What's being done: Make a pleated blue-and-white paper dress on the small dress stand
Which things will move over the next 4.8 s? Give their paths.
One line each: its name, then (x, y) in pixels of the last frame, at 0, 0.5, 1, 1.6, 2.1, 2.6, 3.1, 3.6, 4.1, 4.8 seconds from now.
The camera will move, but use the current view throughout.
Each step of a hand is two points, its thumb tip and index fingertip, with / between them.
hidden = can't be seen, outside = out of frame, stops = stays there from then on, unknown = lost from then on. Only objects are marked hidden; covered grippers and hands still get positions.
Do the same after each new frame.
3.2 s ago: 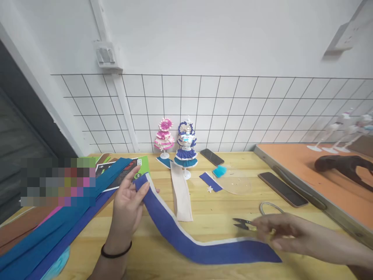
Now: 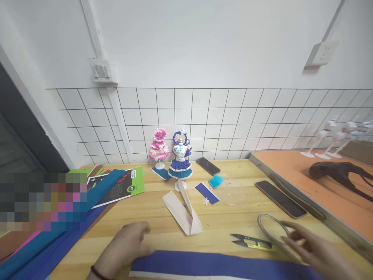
white paper strip: (185, 214) (180, 215) (158, 261) (173, 236) (167, 229) (167, 230) (161, 229) (168, 232) (149, 236) (90, 226)
yellow thread snips: (254, 243) (254, 243) (254, 243) (254, 243) (246, 241) (250, 233) (253, 229) (253, 229) hidden hidden
left hand: (151, 248)/(153, 234) (181, 240)/(188, 247) (127, 238)/(134, 239) (122, 226)/(129, 220) (127, 216)/(134, 213) (162, 227)/(165, 222) (162, 225)/(162, 218) (154, 223)/(155, 216) (123, 223)/(124, 225) (34, 230)/(33, 231)
right hand: (287, 243)/(282, 231) (192, 218)/(187, 220) (194, 264)/(198, 268) (224, 227)/(222, 230) (254, 238)/(255, 240) (262, 243)/(265, 246) (260, 204)/(258, 205) (213, 170)/(214, 166) (207, 180)/(208, 179) (152, 204)/(147, 203)

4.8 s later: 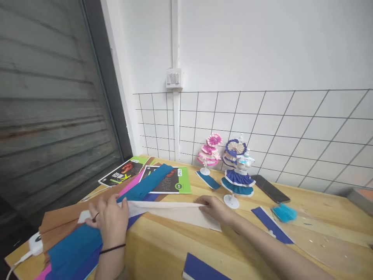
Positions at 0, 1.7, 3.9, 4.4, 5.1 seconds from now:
white paper strip: (154, 208) (144, 206) (217, 214) stops
small stand with blue and teal paper dress: (239, 180) (239, 180) (246, 190) (264, 227) (278, 229)
left hand: (123, 195)/(121, 195) (173, 206)/(172, 201) (248, 174)/(225, 154) (277, 205)/(250, 173) (291, 222)/(294, 203)

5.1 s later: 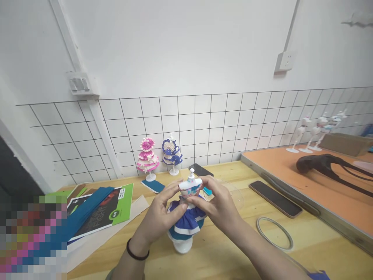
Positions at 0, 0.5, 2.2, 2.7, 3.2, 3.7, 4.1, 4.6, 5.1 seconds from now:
small stand with blue and teal paper dress: (186, 212) (182, 205) (175, 198) stops
roll of white double-sided tape: (274, 233) (274, 233) (272, 231) (289, 222) (317, 230) (326, 227) (284, 197) (272, 196) (243, 214)
left hand: (187, 202)/(191, 184) (183, 198)/(185, 183) (176, 187)/(168, 174) (177, 189)/(155, 165) (176, 189)/(160, 166) (223, 236)/(233, 225) (253, 235)/(255, 263) (239, 228)/(235, 242) (212, 218)/(216, 230)
right hand: (188, 196)/(195, 193) (187, 199)/(186, 190) (291, 247)/(293, 259) (289, 227)/(287, 231) (312, 235)/(311, 245) (322, 230)/(319, 234) (275, 218)/(271, 218) (256, 211)/(255, 213) (234, 223)/(236, 226)

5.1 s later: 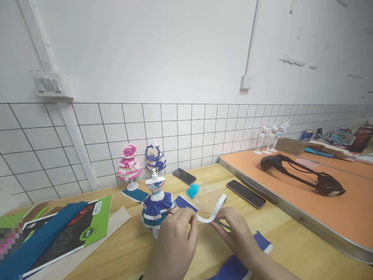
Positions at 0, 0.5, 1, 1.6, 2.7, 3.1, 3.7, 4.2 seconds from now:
roll of white double-sided tape: (219, 208) (204, 234) (184, 239) (204, 237) (214, 228) (216, 231) (214, 228) (217, 233)
left hand: (193, 217)/(197, 228) (193, 219)/(199, 224) (183, 210)/(191, 212) (188, 220)/(198, 227) (185, 218)/(191, 220) (183, 214)/(190, 214) (188, 217)/(193, 223) (179, 217)/(185, 214)
right hand: (214, 220)/(215, 222) (208, 224)/(209, 223) (191, 223)/(193, 226) (195, 208)/(197, 208) (204, 207)/(201, 211) (206, 204)/(203, 209) (206, 203)/(202, 208) (200, 206)/(199, 211)

